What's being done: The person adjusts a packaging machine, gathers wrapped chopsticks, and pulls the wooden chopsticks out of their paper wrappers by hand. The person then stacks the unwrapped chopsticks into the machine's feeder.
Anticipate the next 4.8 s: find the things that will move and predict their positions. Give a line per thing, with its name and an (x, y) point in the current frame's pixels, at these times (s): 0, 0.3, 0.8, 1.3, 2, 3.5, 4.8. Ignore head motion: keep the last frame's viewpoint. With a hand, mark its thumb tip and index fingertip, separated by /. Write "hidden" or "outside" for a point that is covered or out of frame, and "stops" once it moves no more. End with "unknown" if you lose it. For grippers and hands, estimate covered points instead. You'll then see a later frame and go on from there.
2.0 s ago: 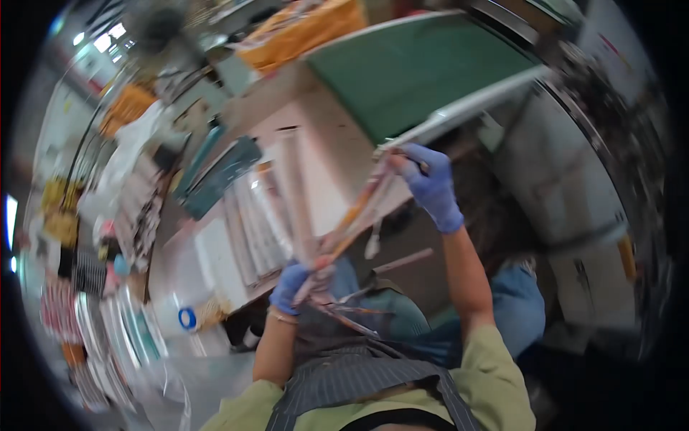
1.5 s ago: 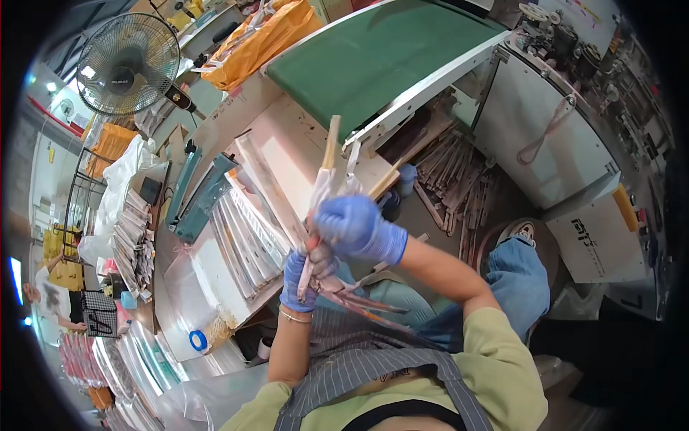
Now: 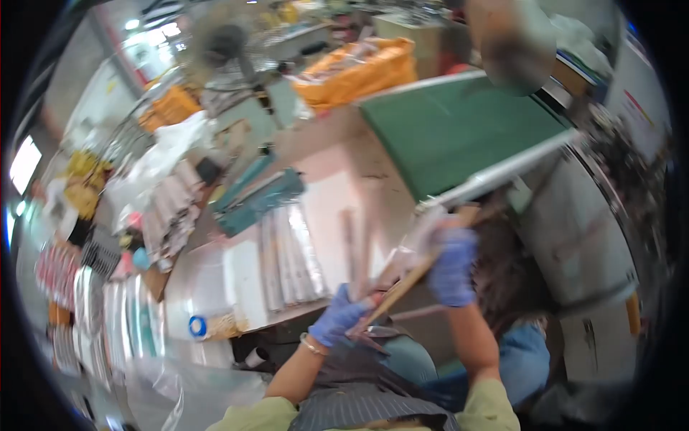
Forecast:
bunch of paper-wrapped chopsticks and wrappers: (371, 286) (389, 297) (370, 288) (373, 301) (392, 296) (330, 259) (390, 296)
bundle of bare wooden chopsticks: (447, 239) (445, 224) (407, 250) (461, 229) (444, 253) (378, 293) (470, 262)
left hand: (379, 300)/(381, 290) (381, 320)/(381, 312) (370, 309)/(376, 308) (361, 324)/(366, 320) (388, 313)/(390, 301) (334, 279)/(338, 275) (390, 313)/(393, 299)
right hand: (445, 227)/(442, 232) (431, 231)/(432, 219) (398, 247)/(403, 246) (434, 232)/(440, 235) (423, 234)/(431, 235) (343, 320)/(330, 313) (458, 231)/(454, 229)

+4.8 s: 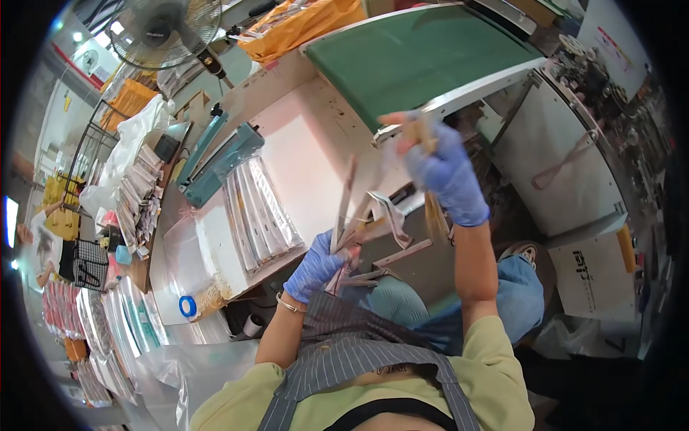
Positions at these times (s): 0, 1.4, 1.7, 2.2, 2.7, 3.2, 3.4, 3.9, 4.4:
bunch of paper-wrapped chopsticks and wrappers: (353, 232) (278, 177) (236, 184) (332, 248) (263, 220) (249, 238) (255, 240) (250, 191) (314, 221)
bundle of bare wooden chopsticks: (428, 178) (379, 210) (347, 246) (344, 228) (342, 214) (357, 201) (358, 198) (351, 211) (393, 180)
left hand: (356, 250)/(359, 235) (273, 194)/(282, 204) (263, 198)/(264, 201) (287, 250)/(290, 227) (251, 253)/(246, 256) (248, 260)/(255, 271) (259, 261)/(266, 270) (282, 215)/(292, 214) (327, 268)/(322, 262)
right hand: (408, 144)/(403, 144) (359, 203)/(354, 191) (319, 264)/(329, 247) (328, 254)/(321, 245) (326, 226)/(337, 217) (345, 214)/(358, 207) (342, 203)/(354, 203) (327, 205)/(327, 205) (363, 168)/(367, 166)

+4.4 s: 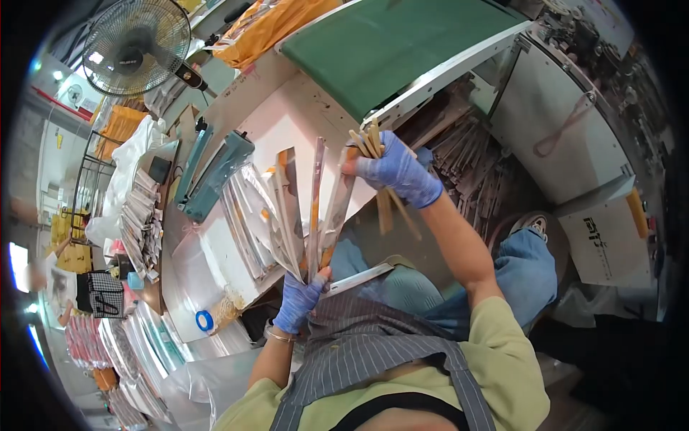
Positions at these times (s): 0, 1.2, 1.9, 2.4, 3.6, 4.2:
bunch of paper-wrapped chopsticks and wrappers: (307, 226) (245, 238) (300, 233) (311, 235) (262, 250) (261, 253)
bundle of bare wooden chopsticks: (382, 172) (321, 174) (368, 136) (310, 183) (303, 171) (300, 191)
left hand: (328, 271)/(324, 264) (291, 260)/(291, 259) (298, 281)/(291, 268) (303, 285)/(290, 270) (276, 285)/(286, 290) (286, 279)/(282, 268)
right hand: (347, 165)/(353, 161) (288, 162)/(296, 160) (373, 99)/(375, 84) (279, 167)/(288, 167) (281, 181)/(288, 182) (272, 186)/(283, 190)

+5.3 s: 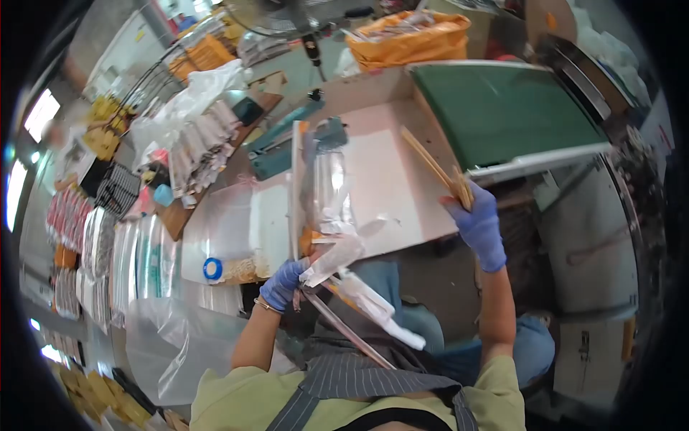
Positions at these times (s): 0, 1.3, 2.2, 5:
bunch of paper-wrapped chopsticks and wrappers: (323, 259) (369, 235) (369, 249) hidden
bundle of bare wooden chopsticks: (454, 185) (457, 199) (445, 195) hidden
left hand: (316, 262)/(328, 258) (371, 265)/(363, 244) (372, 270)/(369, 256) unknown
right hand: (442, 202)/(443, 192) (439, 190)/(440, 194) (430, 185)/(424, 185) (328, 131)/(328, 117)

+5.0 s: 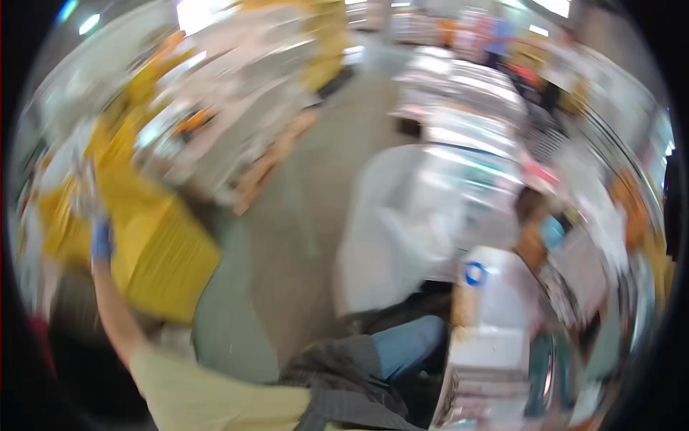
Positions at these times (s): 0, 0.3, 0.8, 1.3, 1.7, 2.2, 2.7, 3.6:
bunch of paper-wrapped chopsticks and wrappers: (86, 189) (252, 265) (294, 228) (83, 187) (287, 207) (420, 362) (417, 373) (449, 349)
bundle of bare wooden chopsticks: hidden outside outside (484, 412) (456, 379) (461, 397) (465, 409) (496, 387)
left hand: (108, 219)/(115, 216) (260, 294)/(261, 298) (308, 281)/(306, 278) (107, 184)/(108, 188) (272, 273)/(280, 268) (376, 383)/(382, 390) (386, 388)/(379, 396) (410, 367)/(414, 358)
right hand: outside/(544, 430) outside (512, 429)/(516, 425) (464, 373)/(467, 366) (442, 372)/(443, 365) (473, 384)/(469, 382) (457, 397)/(464, 399) (502, 370)/(495, 372)

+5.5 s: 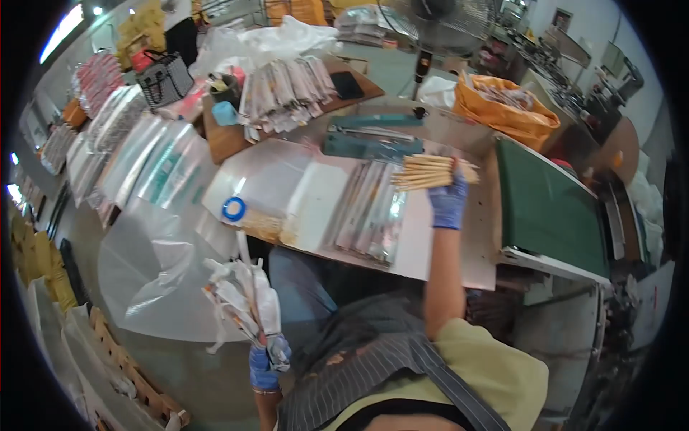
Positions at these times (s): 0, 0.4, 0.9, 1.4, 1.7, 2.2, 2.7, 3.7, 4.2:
bunch of paper-wrapped chopsticks and wrappers: (248, 302) (248, 310) (303, 176) (287, 219) (249, 203) (318, 209) (226, 246) (281, 216) (226, 294)
bundle of bare wooden chopsticks: (433, 172) (383, 189) (365, 213) (360, 207) (342, 203) (346, 205) (349, 202) (351, 198) (421, 194)
left hand: (258, 336)/(272, 351) (286, 340)/(291, 342) (309, 225)/(317, 218) (276, 273)/(283, 267) (270, 257)/(272, 242) (304, 251)/(295, 239) (270, 274)/(273, 271) (303, 267)/(299, 255) (261, 327)/(269, 330)
right hand: (456, 164)/(451, 158) (409, 159)/(404, 156) (374, 180)/(366, 175) (367, 178)/(362, 177) (345, 180)/(340, 180) (351, 176)/(330, 180) (357, 171)/(348, 168) (350, 175)/(343, 175) (425, 163)/(427, 159)

